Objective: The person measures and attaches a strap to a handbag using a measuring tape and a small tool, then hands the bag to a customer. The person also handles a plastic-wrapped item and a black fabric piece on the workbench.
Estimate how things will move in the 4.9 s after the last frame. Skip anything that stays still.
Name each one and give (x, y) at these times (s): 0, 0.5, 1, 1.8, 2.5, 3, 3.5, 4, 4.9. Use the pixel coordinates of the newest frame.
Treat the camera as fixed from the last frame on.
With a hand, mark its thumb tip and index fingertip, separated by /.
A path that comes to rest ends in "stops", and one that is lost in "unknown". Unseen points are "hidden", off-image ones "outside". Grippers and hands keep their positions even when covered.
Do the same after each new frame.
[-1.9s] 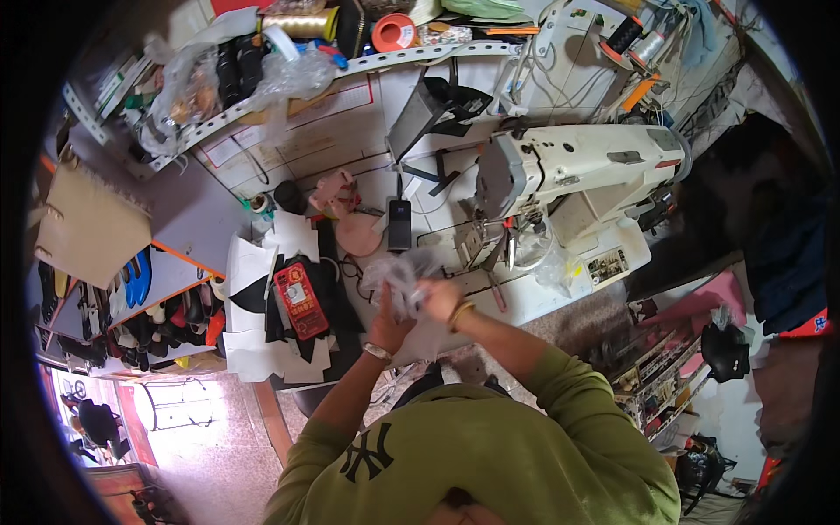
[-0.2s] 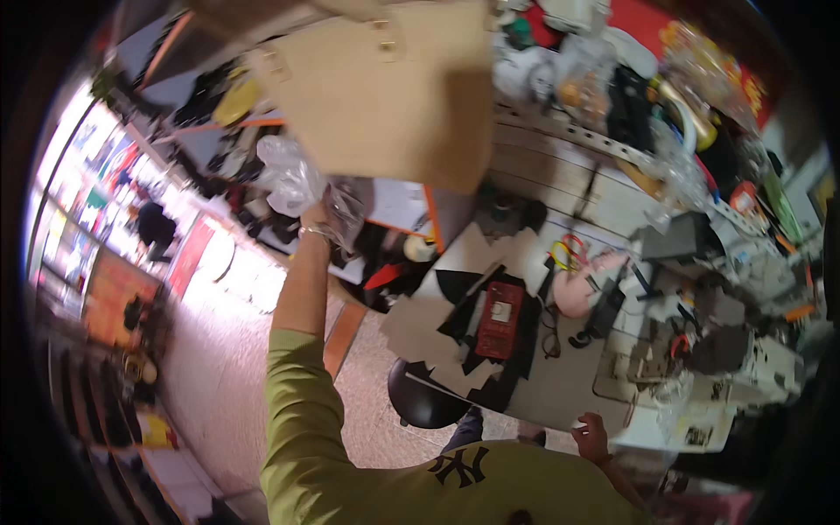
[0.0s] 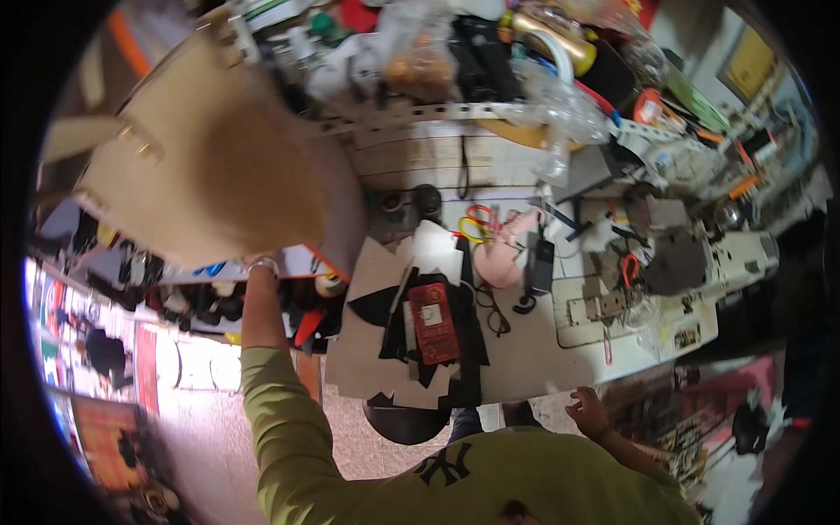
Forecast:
crumpled clear plastic bag: (204, 270) (229, 258) (255, 247) stops
phone in red case: (433, 323) (433, 323) (433, 323) (439, 325) (658, 303) (647, 302) (643, 314) stops
short metal ruler: (408, 327) (408, 327) (408, 327) (408, 327) (408, 327) (408, 327) (392, 325) (431, 307) (405, 319)
left hand: (268, 218)/(255, 215) (269, 228)/(252, 214) (284, 310)/(253, 304) (428, 362)/(414, 344) (412, 356)/(398, 332) (404, 355)/(394, 340) (390, 353)/(381, 335) (400, 327)/(392, 319) (386, 332)/(381, 333)
right hand: (567, 410)/(573, 397) (547, 405)/(552, 393) (509, 384)/(511, 366) (447, 334)/(455, 329) (657, 311)/(662, 305) (633, 312)/(640, 307) (481, 366)/(480, 346) (423, 329)/(423, 327) (408, 335)/(412, 333)

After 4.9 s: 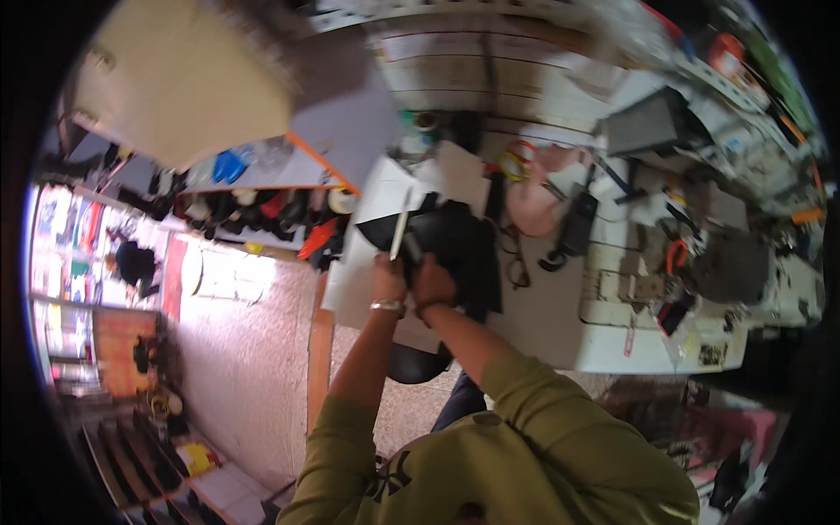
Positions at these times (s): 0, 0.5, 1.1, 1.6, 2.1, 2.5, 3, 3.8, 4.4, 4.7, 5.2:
white pen: (400, 226) (402, 262) (608, 251) (619, 245) (630, 239) (630, 239) (630, 239) hidden hidden hidden hidden
short metal ruler: (415, 248) (441, 277) hidden hidden hidden hidden hidden hidden hidden hidden hidden
round black stool: (417, 358) (417, 358) (417, 358) (417, 358) (417, 358) (417, 358) (417, 358) (402, 353) (423, 381) (475, 407) (499, 424)
left hand: (397, 260)/(392, 260) (418, 281)/(429, 276) (591, 274)/(585, 266) (590, 277)/(581, 263) (540, 367)/(541, 331) (544, 366)/(546, 326) (551, 360)/(551, 320) (437, 374)/(428, 385) (435, 398)/(439, 397) (504, 425)/(511, 416) (522, 396)/(508, 378)
right hand: (419, 267)/(424, 266) (426, 289)/(433, 293) (661, 290)/(661, 289) (689, 215)/(696, 203) (719, 154)/(731, 159) (711, 150)/(720, 155) (720, 138)/(729, 139) (537, 362)/(514, 354) stops

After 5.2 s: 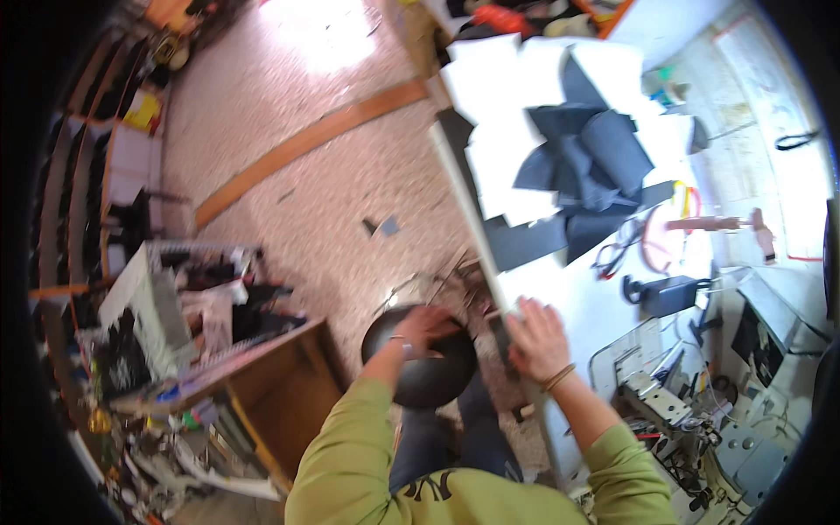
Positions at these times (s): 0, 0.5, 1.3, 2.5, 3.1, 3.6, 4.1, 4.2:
round black stool: (419, 356) (452, 360) hidden hidden hidden hidden hidden hidden
black power bank: (669, 295) (669, 295) (669, 295) (692, 297) stops
red and black eyeglasses: (619, 249) (619, 249) (619, 249) (619, 249) (624, 243) (645, 342) (666, 346) (666, 346)
stack of black leather pieces: (589, 163) (589, 163) (589, 163) (589, 163) (589, 163) (589, 163) (594, 184) (597, 192)
large white paper sheet: (518, 129) (518, 129) (518, 129) (518, 129) (518, 129) (518, 129) (542, 138) (541, 141)
right hand: (517, 347)/(512, 315) (507, 350)/(503, 316) (504, 342)/(499, 313) (662, 295)/(663, 285) (600, 249)/(628, 248) (633, 341)/(647, 341) (610, 222)/(608, 221) (609, 224)/(609, 222)

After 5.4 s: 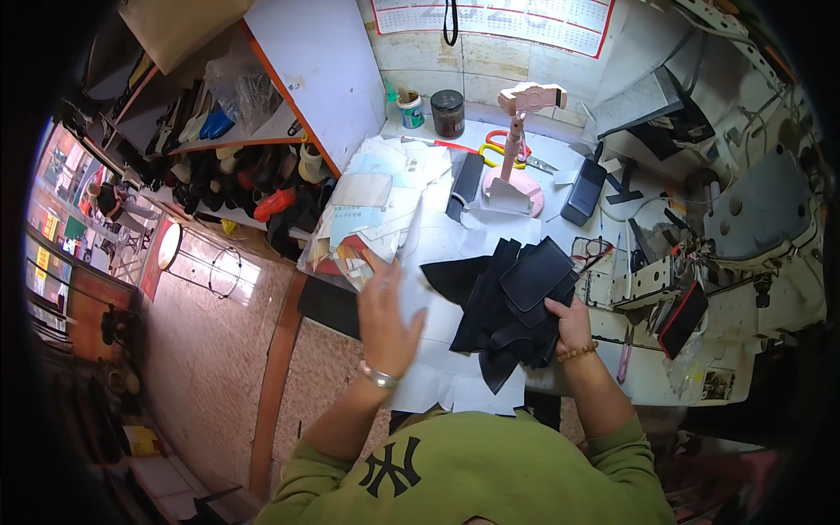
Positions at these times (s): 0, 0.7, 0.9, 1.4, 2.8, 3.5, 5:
stack of black leather pieces: (513, 304) (462, 279) (509, 269) (528, 263) (520, 266) stops
large white paper sheet: (448, 322) (332, 274) (303, 284) (264, 391) hidden hidden hidden
plastic sleeve of paper patterns: (371, 210) (371, 210) (371, 210) (371, 210) (371, 210) (371, 210) (293, 317)
left hand: (418, 313)/(399, 273) (259, 304)/(259, 291) (229, 322)/(227, 312) (229, 420)/(228, 419) (424, 336)/(427, 336) (285, 325)/(288, 320) (319, 386)/(312, 347)
right hand: (547, 301)/(550, 282) (497, 269)/(497, 255) (544, 260)/(549, 244) (569, 266)/(589, 236) (389, 362)/(365, 342) (389, 349)/(375, 317) (334, 324)/(333, 330)

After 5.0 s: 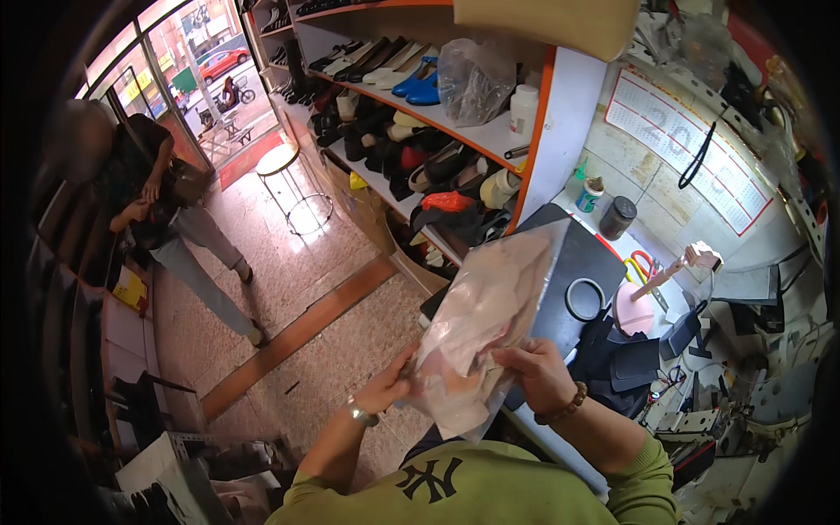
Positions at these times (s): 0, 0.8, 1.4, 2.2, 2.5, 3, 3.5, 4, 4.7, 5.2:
plastic sleeve of paper patterns: (483, 325) (398, 351) (411, 411) (444, 415) (427, 420) (415, 423) (416, 414) (419, 421) (390, 411) (392, 344)
left hand: (414, 384)/(418, 346) (371, 422)/(375, 387) (411, 416)/(424, 407) (426, 414)/(439, 405) (417, 418)/(434, 408) (413, 417)/(424, 405) (413, 417)/(428, 409) (411, 419)/(430, 417) (397, 394)/(398, 390) (467, 261)/(480, 253)
right hand: (498, 347)/(486, 350) (388, 366)/(386, 368) (400, 431)/(399, 435) (436, 443)/(432, 436) (435, 427)/(417, 413) (426, 422)/(427, 416) (427, 424)/(423, 412) (429, 426)/(422, 412) (409, 416)/(411, 412) (388, 390)/(390, 384)

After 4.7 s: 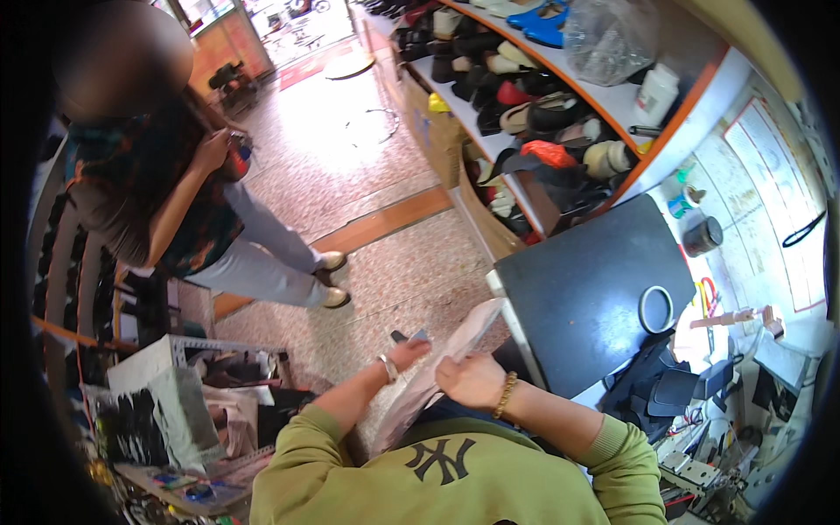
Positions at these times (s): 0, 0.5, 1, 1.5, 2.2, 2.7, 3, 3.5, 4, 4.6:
plastic sleeve of paper patterns: (430, 374) (455, 305) (482, 267) (525, 228) (542, 214) (544, 215) (563, 206) (580, 202) (575, 201) (564, 219)
left hand: (429, 344)/(430, 339) (549, 225)/(564, 220) (549, 222)/(570, 214) (542, 211)/(567, 206) (528, 199)/(543, 195) (513, 252)/(502, 249) (540, 236)/(540, 228) (534, 201)/(538, 189) (535, 219)/(531, 210) (540, 241)/(539, 229)
right hand: (448, 382)/(451, 378) (438, 352)/(441, 344) (458, 324)/(460, 318) (502, 254)/(511, 247) (570, 203)/(583, 202) (591, 198)/(596, 195) (564, 233)/(564, 212) (556, 268)/(564, 235) (552, 225)/(560, 213) (585, 209)/(589, 200)

